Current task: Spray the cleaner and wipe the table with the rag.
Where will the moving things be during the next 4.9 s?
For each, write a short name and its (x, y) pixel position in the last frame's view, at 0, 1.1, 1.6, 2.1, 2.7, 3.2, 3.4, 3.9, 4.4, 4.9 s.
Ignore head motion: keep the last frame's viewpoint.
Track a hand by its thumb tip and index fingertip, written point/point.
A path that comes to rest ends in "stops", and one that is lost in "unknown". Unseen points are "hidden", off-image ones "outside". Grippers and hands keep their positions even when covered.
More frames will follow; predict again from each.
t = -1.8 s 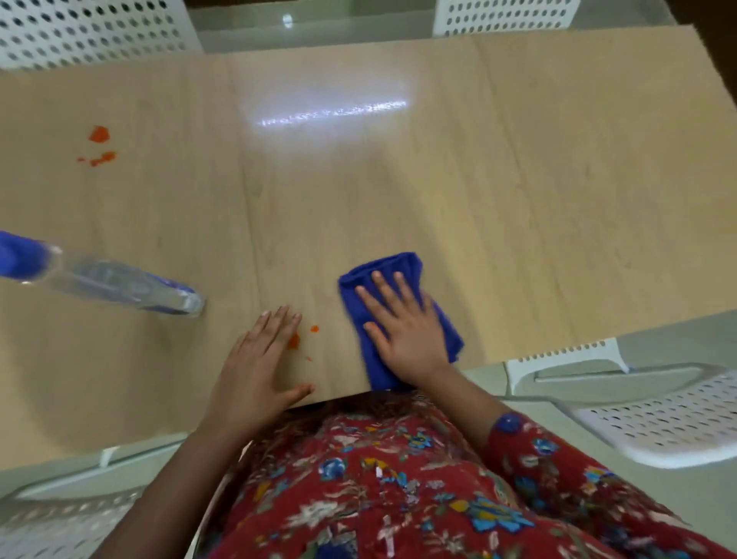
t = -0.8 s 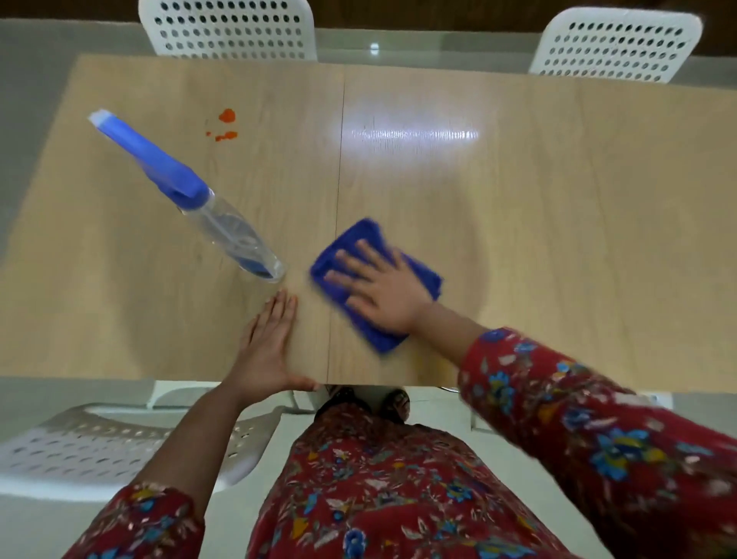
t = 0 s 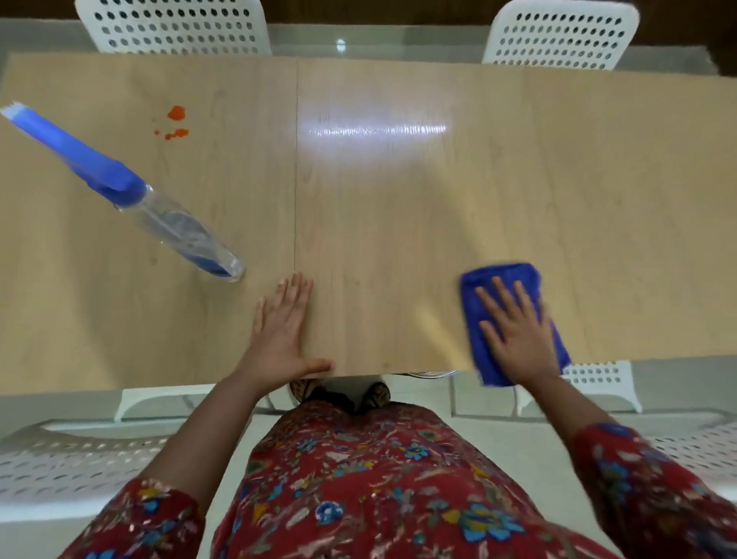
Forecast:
blue rag: (511, 323) (408, 304) (409, 301) (416, 249) (409, 256) (426, 238) (423, 243) (397, 264) (408, 135) (400, 240)
left hand: (336, 360)/(306, 276) (357, 330)/(330, 259) (354, 271)/(354, 258) (348, 218)/(366, 228) (337, 215)/(335, 208) (393, 226)/(342, 193) (373, 233)/(351, 202) (356, 248)/(362, 232) (353, 95)/(351, 54) (350, 229)/(351, 222)
right hand: (483, 321)/(483, 286) (428, 290)/(433, 261) (422, 262)/(414, 272) (479, 226)/(463, 227) (401, 220)/(406, 225) (452, 199)/(464, 188) (468, 202)/(469, 169) (438, 251)/(416, 230) (474, 102)/(478, 66) (447, 220)/(443, 212)

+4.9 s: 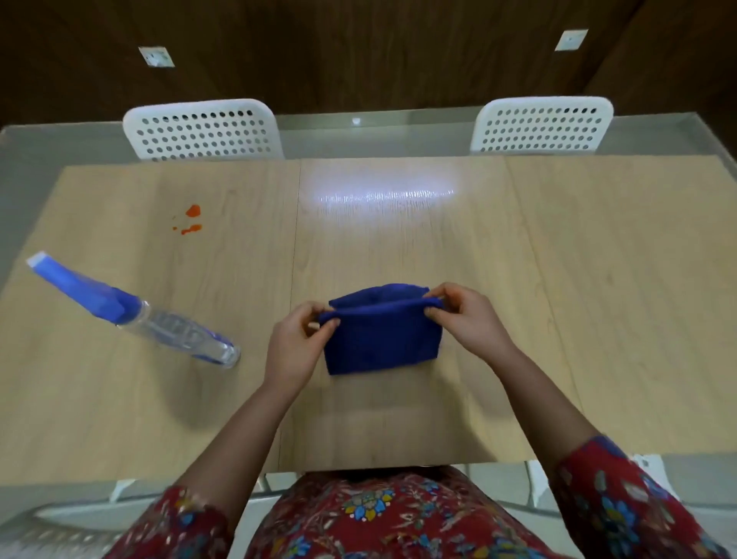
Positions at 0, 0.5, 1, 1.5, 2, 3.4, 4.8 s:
blue rag: (383, 331) (379, 319) (378, 311) (473, 338) (484, 386) (469, 249) (372, 275)
left hand: (335, 321)/(336, 315) (332, 293)/(330, 294) (347, 354)/(343, 317) (415, 297)/(425, 294) (394, 337)/(393, 297) (339, 257)/(331, 237) (316, 248)/(312, 230)
right hand: (429, 310)/(425, 303) (424, 306)/(430, 300) (408, 358)/(392, 333) (524, 327)/(494, 315) (463, 370)/(467, 336) (451, 233)/(460, 211) (350, 261)/(362, 236)

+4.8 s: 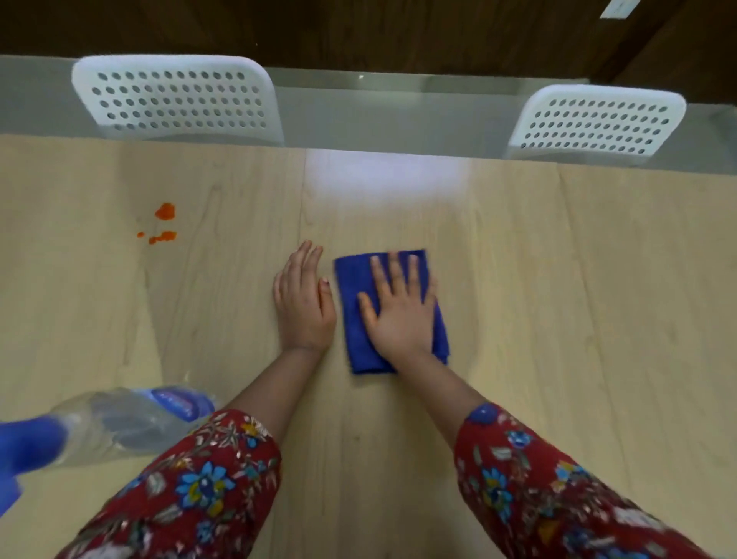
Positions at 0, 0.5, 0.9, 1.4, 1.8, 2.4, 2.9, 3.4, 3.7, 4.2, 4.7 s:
blue rag: (389, 311) (319, 367) (531, 392) (390, 363) (433, 435) (509, 458) (397, 457) (359, 449) stops
clear spray bottle with blue nozzle: (92, 429) (92, 429) (92, 429) (92, 429) (92, 429) (92, 429) (92, 429) (87, 422) (101, 378) (131, 313) outside
left hand: (323, 280)/(318, 252) (298, 444)/(263, 393) (320, 505)/(261, 405) outside/(245, 446) outside/(248, 448) outside/(247, 445) (168, 477)/(114, 470) (54, 389)/(46, 359) (75, 244)/(89, 248) (126, 175)/(141, 214) outside
right hand: (364, 296)/(379, 261) (293, 352)/(291, 312) (509, 363)/(529, 334) (360, 334)/(365, 297) (402, 416)/(383, 379) (468, 429)/(456, 385) (321, 401)/(319, 355) (266, 326)/(290, 260) stops

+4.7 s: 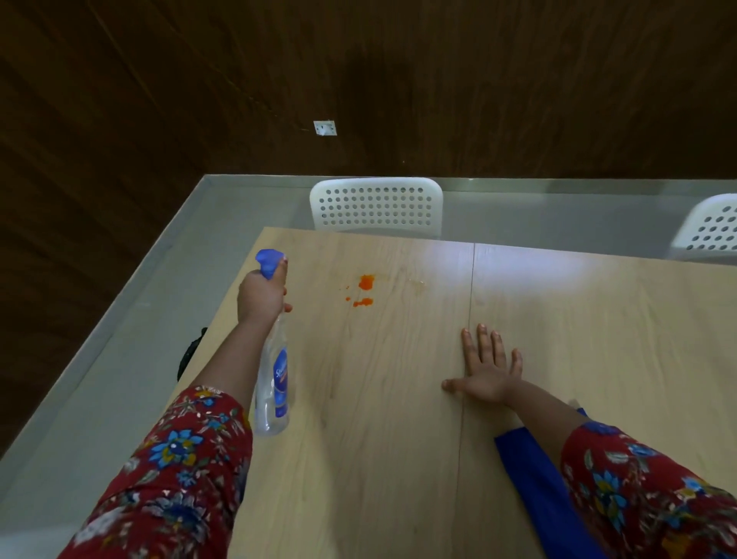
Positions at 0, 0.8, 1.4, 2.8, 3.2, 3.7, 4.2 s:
clear spray bottle with blue nozzle: (273, 352) (285, 421) (250, 519) outside outside (389, 455) (672, 322)
left hand: (285, 256)/(283, 284) (323, 306)/(320, 330) (290, 385)/(286, 410) (277, 514)/(266, 548) (182, 458)/(180, 499) (349, 368)/(361, 383) (496, 427)/(471, 410)
right hand: (442, 386)/(465, 329) (441, 384)/(465, 330) (424, 424)/(416, 380) (447, 458)/(424, 411) (444, 462)/(423, 416) (385, 551)/(392, 440) (617, 366)/(682, 336)

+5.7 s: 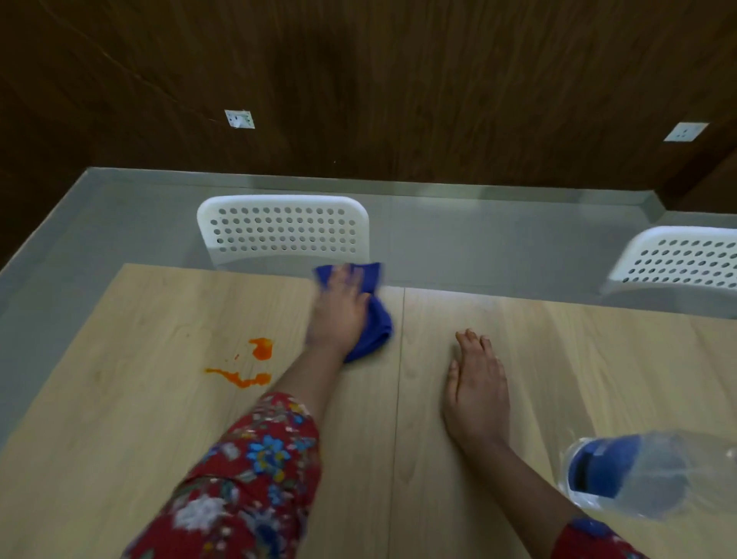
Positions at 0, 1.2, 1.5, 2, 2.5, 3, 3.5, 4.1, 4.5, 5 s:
blue rag: (357, 311) (320, 376) (236, 341) (378, 326) (160, 296) (61, 410) (161, 466) (153, 394) (188, 344) (148, 295)
left hand: (362, 291)/(353, 266) (343, 361)/(341, 326) (256, 318)/(245, 292) (399, 316)/(401, 289) (178, 276)/(170, 257) (92, 383)/(90, 353) (195, 452)/(217, 413) (184, 382)/(194, 344) (222, 334)/(221, 300) (187, 278)/(173, 254)
right hand: (455, 363)/(461, 333) (394, 345)/(403, 310) (412, 338)/(422, 306) (436, 337)/(455, 310) (297, 332)/(316, 297) (293, 335)/(309, 300) (301, 330)/(310, 299) (299, 332)/(308, 301) (298, 333)/(307, 303) (293, 337)/(307, 304)

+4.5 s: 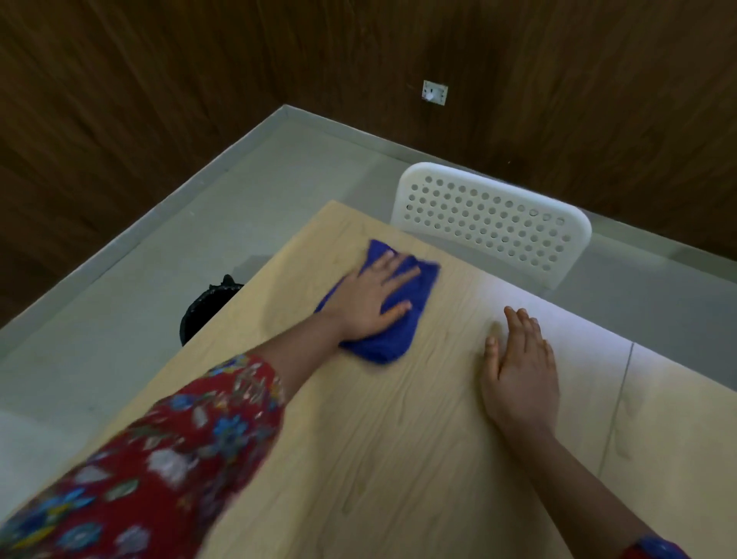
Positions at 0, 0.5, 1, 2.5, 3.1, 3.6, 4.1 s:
blue rag: (382, 302) (356, 240) (397, 251) (477, 348) (290, 295) (246, 326) (262, 350)
left hand: (405, 304)/(412, 269) (384, 234)/(377, 205) (419, 240)/(420, 215) (508, 343)/(491, 302) (312, 282)/(306, 255) (265, 307)/(258, 278) (282, 333)/(283, 298)
right hand: (495, 341)/(509, 311) (488, 342)/(506, 311) (491, 341)/(507, 307) (644, 438)/(641, 399) (486, 400)/(504, 364) stops

